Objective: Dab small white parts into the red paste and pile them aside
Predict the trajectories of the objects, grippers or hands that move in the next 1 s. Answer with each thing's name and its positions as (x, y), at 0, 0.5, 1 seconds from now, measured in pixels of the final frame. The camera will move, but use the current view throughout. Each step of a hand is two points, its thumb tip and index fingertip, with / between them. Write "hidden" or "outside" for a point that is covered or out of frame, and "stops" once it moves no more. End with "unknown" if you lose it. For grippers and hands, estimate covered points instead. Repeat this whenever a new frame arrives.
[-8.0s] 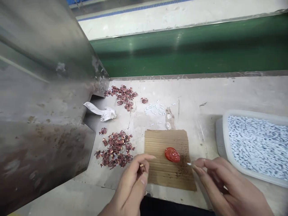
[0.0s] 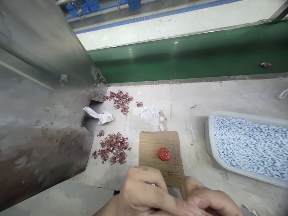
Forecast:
left hand: outside/(191, 215) outside/(186, 201) (127, 171)/(138, 162)

